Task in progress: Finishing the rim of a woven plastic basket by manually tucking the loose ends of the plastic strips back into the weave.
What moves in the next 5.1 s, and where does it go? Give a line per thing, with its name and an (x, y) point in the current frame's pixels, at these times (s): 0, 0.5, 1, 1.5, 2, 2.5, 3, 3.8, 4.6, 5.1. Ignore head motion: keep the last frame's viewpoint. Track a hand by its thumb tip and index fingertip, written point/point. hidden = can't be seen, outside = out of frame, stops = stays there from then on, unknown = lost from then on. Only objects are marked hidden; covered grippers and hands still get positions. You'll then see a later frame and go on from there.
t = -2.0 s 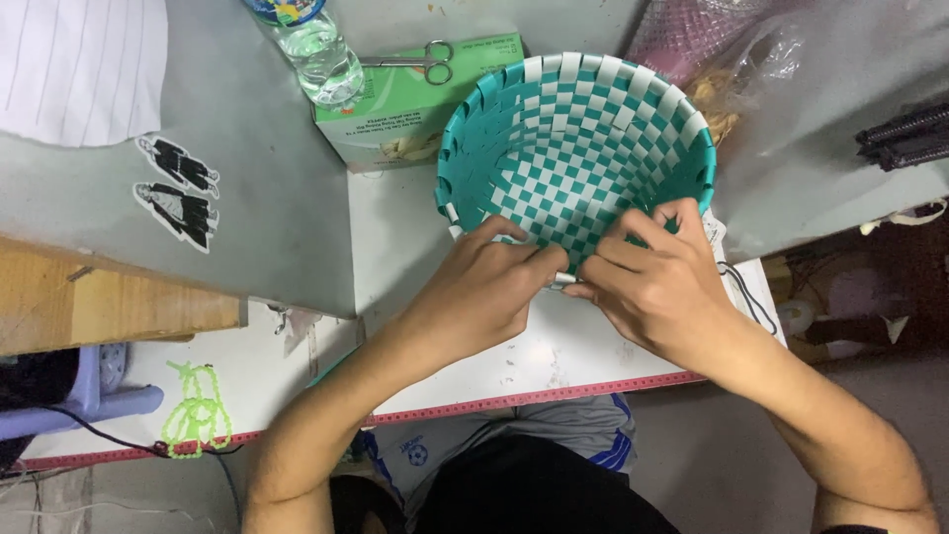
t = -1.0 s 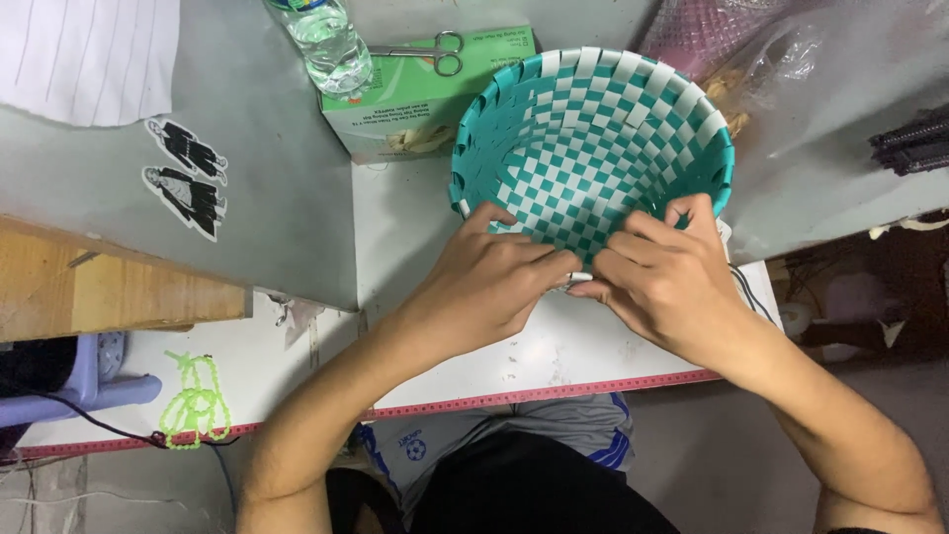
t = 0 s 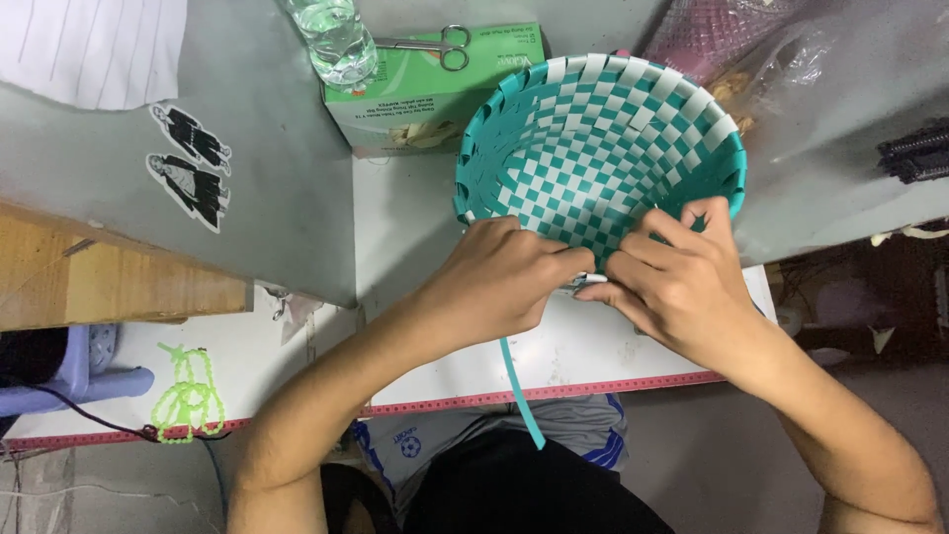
teal and white woven plastic basket: (599, 163) (597, 165) (596, 161) (596, 161) (594, 160) (597, 168) (566, 205) (531, 247) (542, 257) (541, 255)
left hand: (536, 266)/(553, 278) (536, 269)/(534, 287) (514, 271)/(532, 291) (516, 263)/(579, 260) (511, 266)/(597, 245) (517, 272)/(521, 286) (532, 362)/(536, 305) (523, 326)/(507, 333) (509, 320)/(567, 323) (506, 330)/(561, 346)
right hand: (579, 283)/(634, 286) (576, 282)/(630, 290) (594, 273)/(611, 287) (581, 275)/(603, 285) (577, 275)/(602, 293) (583, 278)/(587, 273) (680, 274)/(695, 236) (630, 319)/(625, 305) stops

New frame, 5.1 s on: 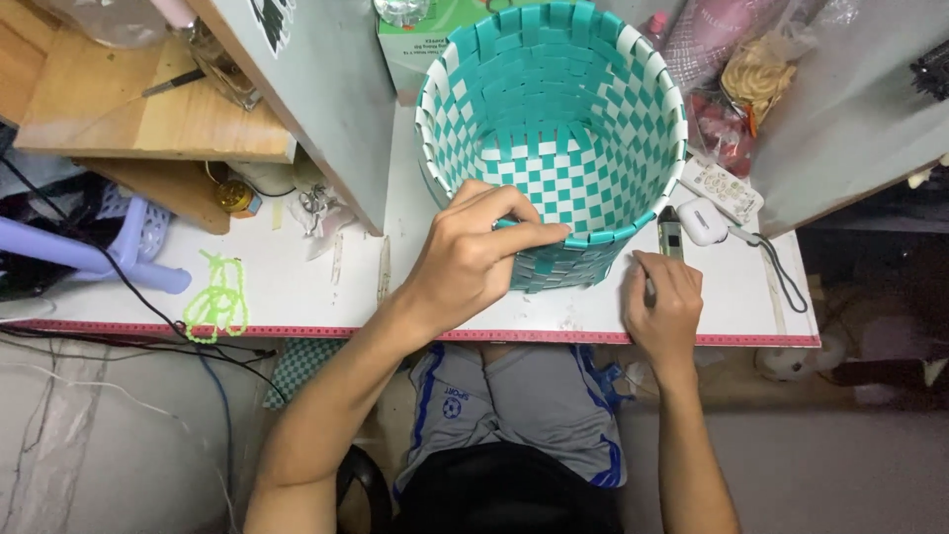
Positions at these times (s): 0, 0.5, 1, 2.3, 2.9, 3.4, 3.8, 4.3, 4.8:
teal and white woven plastic basket: (552, 139) (526, 140) (517, 148) (556, 82) (561, 85) (607, 135) (561, 105) (529, 136) (521, 81)
left hand: (512, 218)/(564, 235) (469, 215)/(473, 177) (494, 230)/(508, 227) (485, 171)/(440, 100) (487, 223)/(447, 116) (520, 260)/(534, 273) (450, 216)/(473, 204) (498, 210)/(470, 135) (528, 207)/(519, 187)
right hand: (640, 265)/(632, 256) (634, 269)/(627, 259) (635, 271)/(629, 260) (587, 151)/(672, 71) (622, 146)/(628, 110) (638, 149)/(633, 134) (645, 165)/(626, 159) (634, 151)/(621, 139) (672, 184)/(686, 125)

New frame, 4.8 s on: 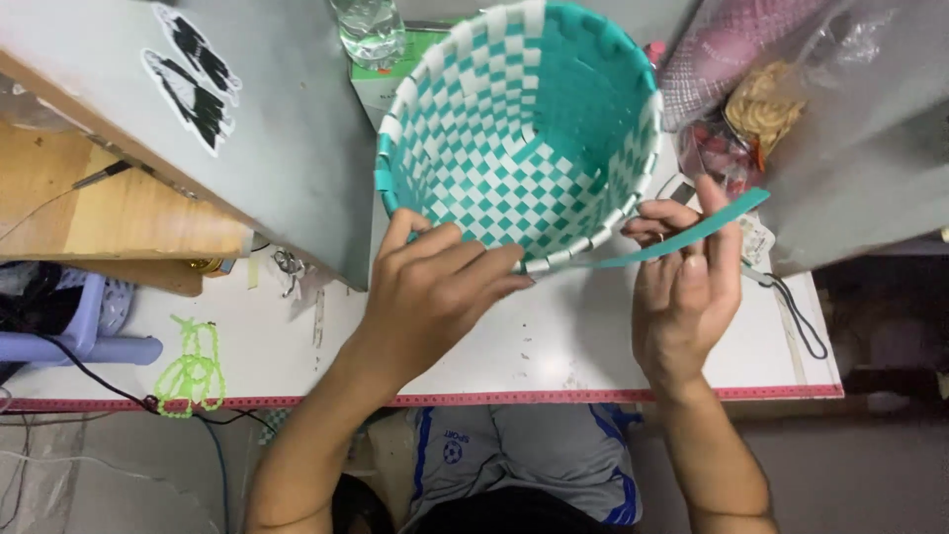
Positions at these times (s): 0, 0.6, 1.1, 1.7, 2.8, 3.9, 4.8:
teal and white woven plastic basket: (519, 141) (526, 150) (465, 179) (463, 169) (455, 155) stops
left hand: (530, 277)/(521, 258) (529, 277)/(555, 236) (541, 313)/(578, 254) (548, 298)/(576, 236) (512, 285)/(526, 264) (501, 259)/(517, 261) (512, 257)/(517, 260)
right hand: (694, 254)/(704, 181) (574, 303)/(585, 258) (578, 298)/(581, 270) (584, 267)/(597, 222) (550, 271)/(556, 247) (554, 248)/(558, 257) (558, 254)/(562, 250)

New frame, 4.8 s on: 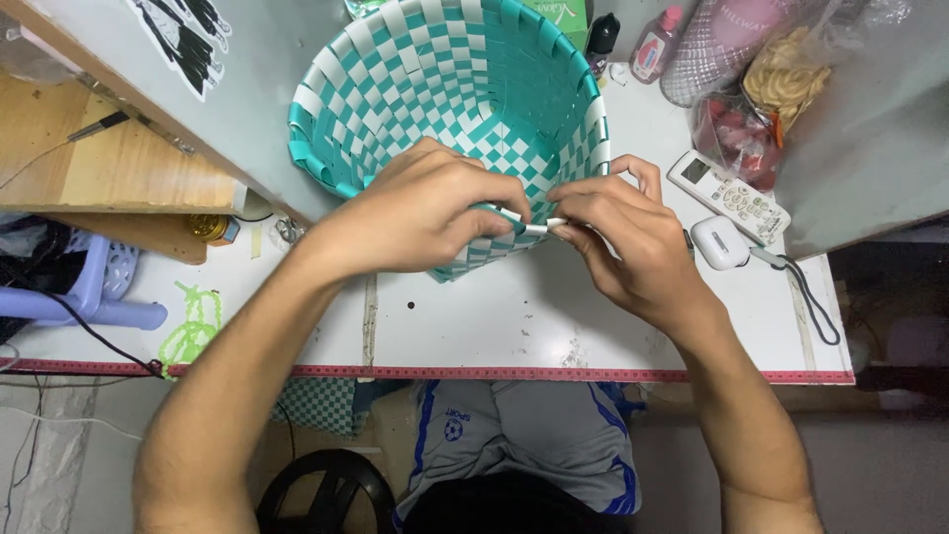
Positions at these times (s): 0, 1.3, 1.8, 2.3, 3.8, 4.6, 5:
teal and white woven plastic basket: (452, 119) (453, 123) (448, 116) (449, 118) (472, 119) (491, 113) (494, 114)
left hand: (509, 227)/(515, 229) (490, 244)/(483, 236) (510, 272)/(532, 226) (415, 250)/(440, 283) (419, 210)/(429, 253) (458, 213)/(493, 223) (469, 198)/(483, 233)
right hand: (557, 223)/(560, 219) (660, 238)/(661, 236) (589, 273)/(588, 268) (468, 245)/(487, 227) (521, 233)/(525, 223) (525, 217)/(531, 223) (538, 216)/(528, 223)

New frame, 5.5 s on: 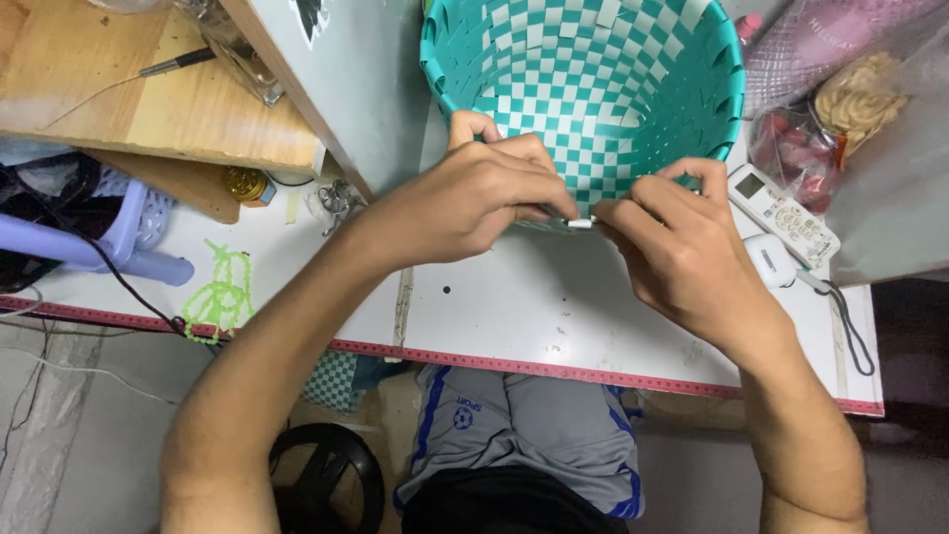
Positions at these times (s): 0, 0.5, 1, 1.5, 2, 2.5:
left hand: (533, 191)/(568, 227) (522, 185)/(573, 214) (538, 181)/(573, 215) (562, 189)/(576, 222) (574, 189)/(580, 218) (587, 210)/(575, 219)
right hand: (606, 211)/(602, 215) (613, 209)/(605, 213) (609, 218)/(604, 218) (611, 219)/(607, 219) (611, 216)/(606, 212) (587, 239)/(598, 211)

